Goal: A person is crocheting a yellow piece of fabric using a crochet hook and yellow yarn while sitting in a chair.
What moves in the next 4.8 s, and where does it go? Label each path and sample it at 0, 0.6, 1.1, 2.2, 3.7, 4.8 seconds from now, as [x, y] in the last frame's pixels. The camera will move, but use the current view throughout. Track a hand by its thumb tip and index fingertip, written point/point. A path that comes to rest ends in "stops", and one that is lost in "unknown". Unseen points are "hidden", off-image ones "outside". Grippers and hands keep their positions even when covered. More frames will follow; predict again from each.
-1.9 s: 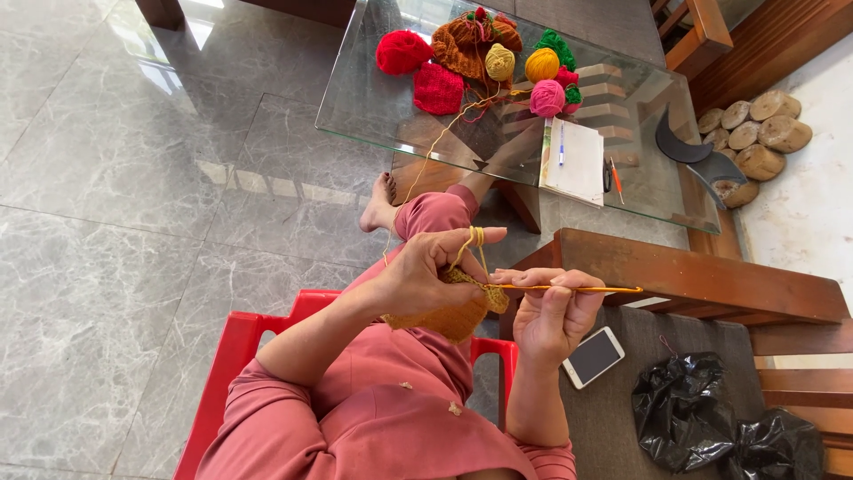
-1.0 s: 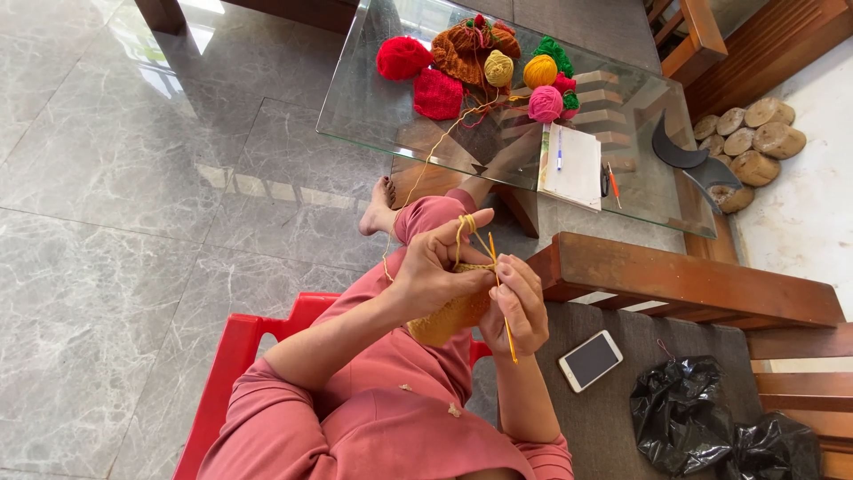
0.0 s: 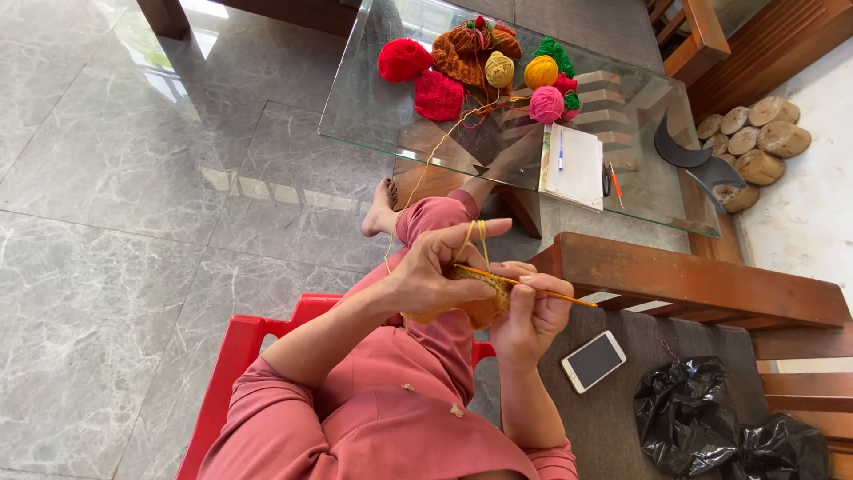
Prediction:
orange crochet hook: [526, 285] [517, 303] [556, 322] [510, 303] [531, 286] [559, 308]
yellow crocheted fabric: [475, 299] [458, 306] [453, 318] [447, 319] [462, 304] [472, 321]
left hand: [490, 297]/[504, 228] [499, 285]/[468, 191] [482, 299]/[482, 202] [490, 294]/[487, 207] [501, 299]/[502, 225] [506, 320]/[513, 223]
right hand: [524, 286]/[528, 289] [506, 297]/[516, 298] [546, 319]/[549, 315] [493, 303]/[503, 305] [530, 288]/[538, 289] [555, 309]/[561, 307]

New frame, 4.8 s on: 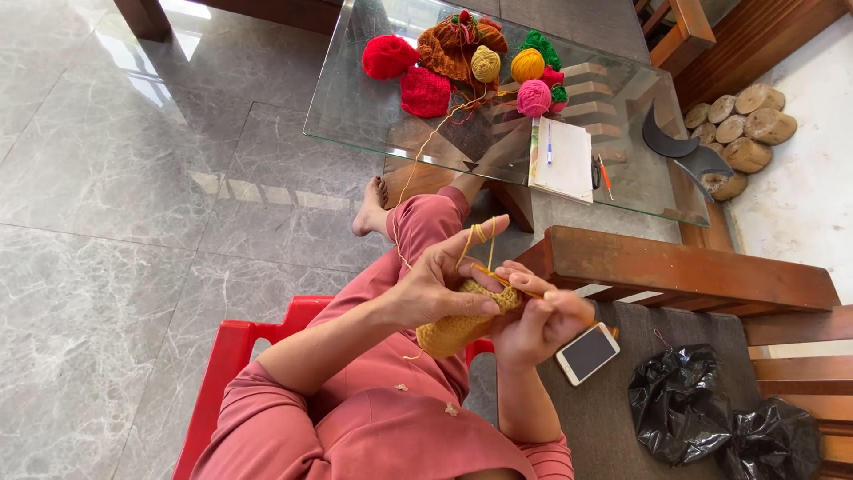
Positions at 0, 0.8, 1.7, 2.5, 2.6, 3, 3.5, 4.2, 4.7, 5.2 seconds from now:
orange crochet hook: [549, 303] [547, 288] [500, 305] [526, 296] [531, 300] [497, 295] [550, 313] [528, 277] [533, 288] [539, 290]
yellow crocheted fabric: [462, 319] [443, 304] [449, 314] [452, 309] [449, 311] [460, 290] [441, 317] [448, 308] [453, 317] [455, 314]
left hand: [496, 316]/[502, 219] [473, 301]/[490, 230] [486, 288]/[486, 219] [480, 289]/[462, 193] [479, 285]/[455, 187] [478, 281]/[439, 186] [474, 305]/[461, 189] [479, 299]/[471, 192] [477, 286]/[461, 188] [438, 249]/[433, 279]
right hand: [545, 304]/[551, 301] [547, 291]/[547, 287] [495, 305]/[502, 311] [526, 300]/[533, 300] [531, 305]/[537, 304] [485, 297]/[497, 302] [552, 317]/[554, 311] [544, 278]/[540, 274] [538, 291]/[539, 292] [536, 291]/[541, 292]

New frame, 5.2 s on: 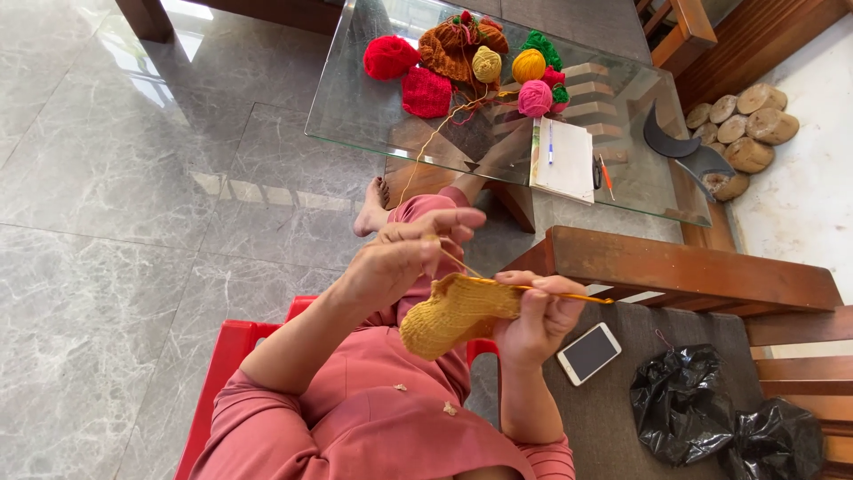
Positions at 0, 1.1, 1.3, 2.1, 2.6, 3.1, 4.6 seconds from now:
orange crochet hook: [541, 291] [563, 299] [563, 302] [499, 300] [523, 310] [550, 321] [542, 343]
left hand: [440, 250]/[435, 280] [482, 287]/[483, 219] [475, 284]/[484, 226] [489, 287]/[480, 215] [483, 288]/[487, 221] [473, 285]/[488, 237] [468, 291]/[485, 263]
right hand: [538, 291]/[543, 293] [566, 301]/[567, 298] [570, 305]/[570, 302] [488, 298]/[496, 302] [518, 318]/[521, 310] [548, 329]/[553, 321] [539, 345]/[551, 341]

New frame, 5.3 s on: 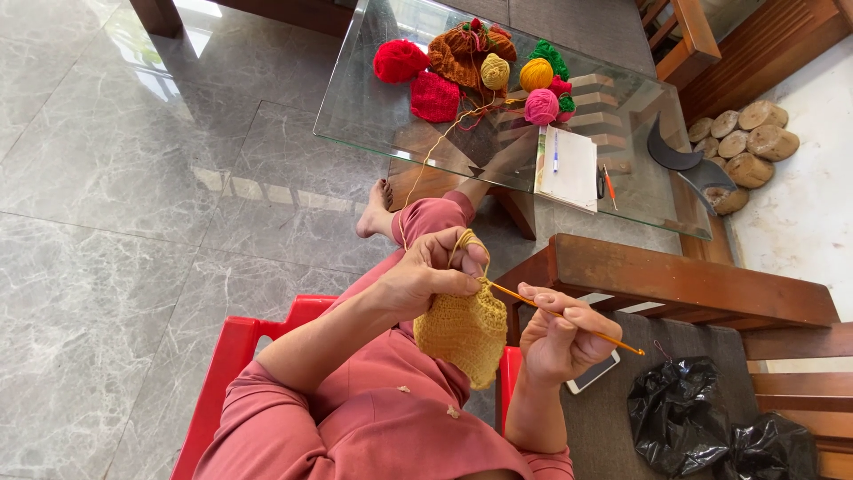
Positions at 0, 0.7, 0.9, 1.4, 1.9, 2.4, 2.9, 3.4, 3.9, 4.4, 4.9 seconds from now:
orange crochet hook: [564, 317] [555, 291] [531, 299] [544, 283] [542, 278] [546, 277] [542, 314] [562, 324] [558, 307] [557, 294] [548, 319]
yellow crocheted fabric: [462, 332] [464, 321] [477, 304] [476, 337] [476, 330] [477, 329] [471, 313] [481, 329] [472, 322] [449, 313] [458, 298]
left hand: [478, 287]/[481, 255] [491, 290]/[493, 237] [498, 291]/[483, 208] [460, 246]/[449, 236] [454, 251]/[466, 205] [464, 305]/[489, 260] [501, 288]/[497, 234] [505, 285]/[503, 280] [498, 321]/[470, 199] [481, 313]/[491, 221] [474, 294]/[489, 224]
right hand: [567, 321]/[573, 320] [560, 296]/[561, 293] [534, 300]/[537, 299] [561, 282]/[558, 281] [551, 274]/[550, 274] [560, 274]/[557, 272] [523, 302]/[525, 299] [552, 318]/[552, 320] [542, 302]/[548, 301] [555, 300]/[547, 295] [530, 307]/[527, 304]

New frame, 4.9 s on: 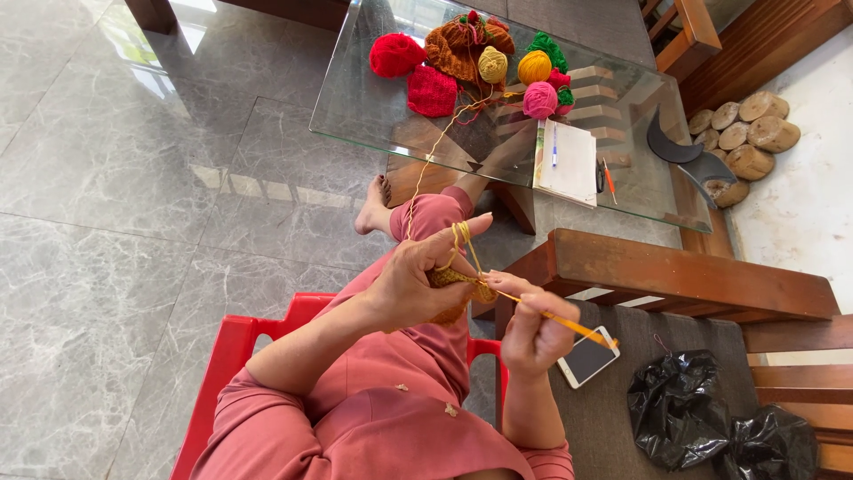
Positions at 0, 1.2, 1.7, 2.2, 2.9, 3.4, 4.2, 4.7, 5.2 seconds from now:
orange crochet hook: [546, 315] [522, 311] [534, 313] [556, 306] [549, 297] [510, 313] [562, 317] [543, 292] [520, 298]
yellow crocheted fabric: [456, 295] [456, 313] [449, 311] [445, 328] [472, 305] [474, 296] [434, 342] [469, 320] [479, 299]
left hand: [472, 290]/[486, 219] [491, 298]/[491, 220] [480, 289]/[477, 205] [475, 293]/[495, 229] [479, 302]/[470, 187] [495, 305]/[478, 201] [465, 313]/[506, 239] [482, 294]/[485, 210] [482, 274]/[470, 201]
right hand: [528, 302]/[525, 299] [506, 305]/[513, 302] [517, 308]/[514, 303] [552, 308]/[547, 306] [536, 296]/[540, 296] [496, 301]/[501, 307] [557, 319]/[555, 313] [535, 291]/[540, 291] [503, 292]/[508, 288]

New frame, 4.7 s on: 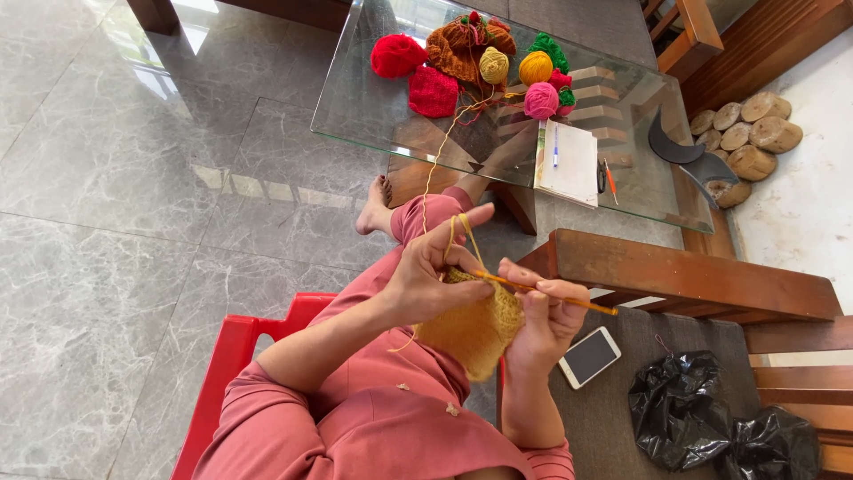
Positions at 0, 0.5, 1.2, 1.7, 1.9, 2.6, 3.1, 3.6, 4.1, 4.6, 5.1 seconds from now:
orange crochet hook: [545, 293] [522, 299] [543, 289] [546, 284] [547, 288] [516, 314] [552, 316] [524, 289] [519, 265] [480, 212] [471, 201]
yellow crocheted fabric: [471, 321] [481, 300] [460, 295] [442, 311] [439, 311] [446, 323] [445, 307] [448, 306] [460, 291] [450, 260] [435, 257]
left hand: [484, 295]/[487, 211] [484, 274]/[472, 202] [482, 293]/[490, 225] [465, 292]/[490, 243] [462, 292]/[490, 248] [483, 288]/[488, 225] [472, 280]/[481, 244] [488, 297]/[500, 253] [471, 267]/[481, 262] [458, 218]/[461, 219] [450, 214]/[450, 210]
right hand: [537, 292]/[542, 292] [505, 293]/[511, 289] [535, 289]/[537, 289] [546, 287]/[543, 283] [542, 289]/[540, 287] [502, 308]/[510, 309] [552, 317]/[550, 314] [511, 286]/[517, 287] [516, 273]/[504, 257] [490, 216]/[490, 220] [458, 228]/[467, 208]

